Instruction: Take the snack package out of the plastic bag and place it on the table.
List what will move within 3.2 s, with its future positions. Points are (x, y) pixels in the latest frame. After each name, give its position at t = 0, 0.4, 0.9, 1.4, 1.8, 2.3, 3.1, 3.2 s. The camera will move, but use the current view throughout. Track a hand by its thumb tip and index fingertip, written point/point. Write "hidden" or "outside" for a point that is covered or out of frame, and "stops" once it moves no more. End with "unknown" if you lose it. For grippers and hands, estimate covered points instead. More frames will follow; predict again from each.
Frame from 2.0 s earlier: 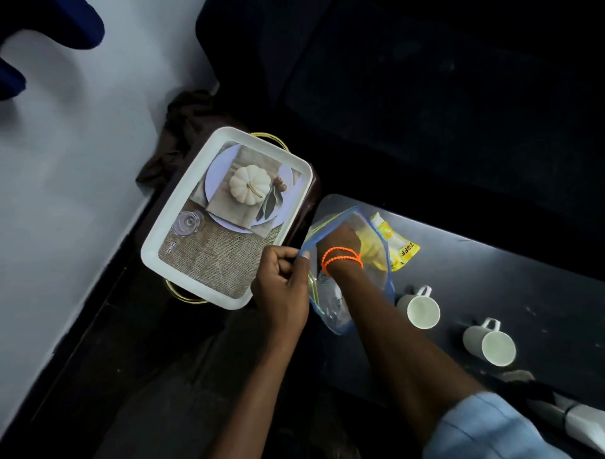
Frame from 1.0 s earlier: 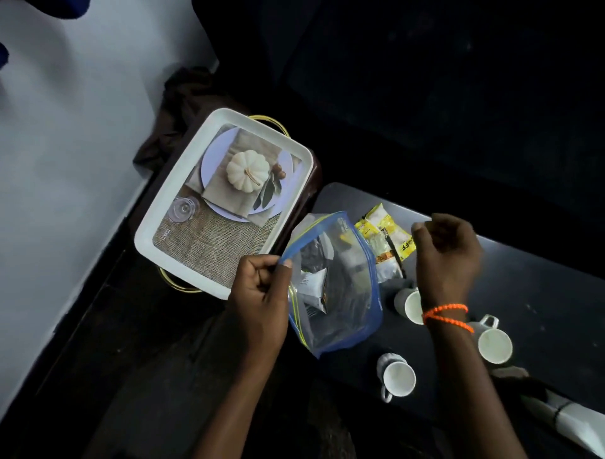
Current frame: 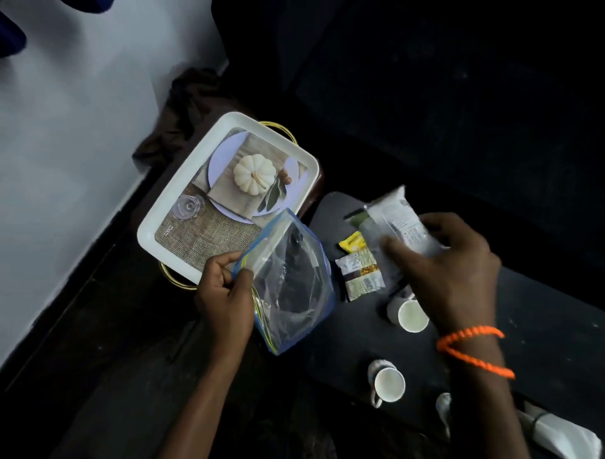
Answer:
clear zip bag with blue rim: (288, 281) (303, 294) (312, 334) (430, 296) (566, 332) outside outside outside
green snack packet with white back: (397, 225) (342, 247) (335, 255) (335, 255) (335, 255) hidden hidden hidden
left hand: (248, 270)/(246, 256) (250, 277)/(256, 262) (321, 293)/(333, 288) (462, 279)/(454, 293) (556, 323)/(555, 309) outside outside outside
right hand: (382, 238)/(408, 224) (341, 255)/(364, 242) (303, 324)/(304, 301) (437, 289)/(434, 288) (566, 379)/outside outside outside outside

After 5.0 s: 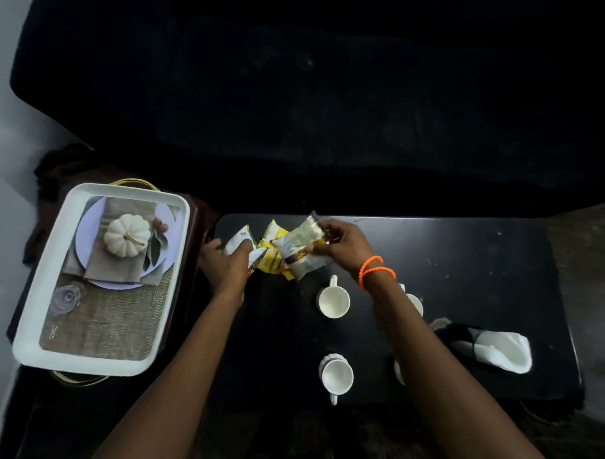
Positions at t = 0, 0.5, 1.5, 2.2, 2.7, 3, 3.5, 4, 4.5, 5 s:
brown and red snack packet: (302, 247) (377, 243) (385, 248) (381, 252) stops
green snack packet with white back: (243, 248) (342, 229) (330, 235) (318, 230) (311, 243) (310, 243) (314, 247) stops
yellow snack packet: (274, 251) (274, 251) (274, 251) (268, 256) (252, 261) (248, 261) (253, 256) (329, 211) (487, 227) (446, 245)
left hand: (248, 244)/(222, 240) (348, 233)/(326, 210) (331, 240)/(314, 221) (270, 271)/(271, 246) (255, 270)/(250, 243) (245, 259)/(215, 245) (239, 265)/(240, 264) (307, 213)/(308, 204) (406, 259)/(405, 228) (399, 249)/(404, 230)
right hand: (311, 252)/(317, 234) (379, 264)/(379, 241) (360, 239)/(365, 227) (305, 235)/(325, 222) (318, 257)/(304, 233) (318, 253)/(303, 233) (260, 253)/(271, 247) (324, 221)/(330, 212) (466, 242)/(476, 225) (440, 266)/(431, 234)

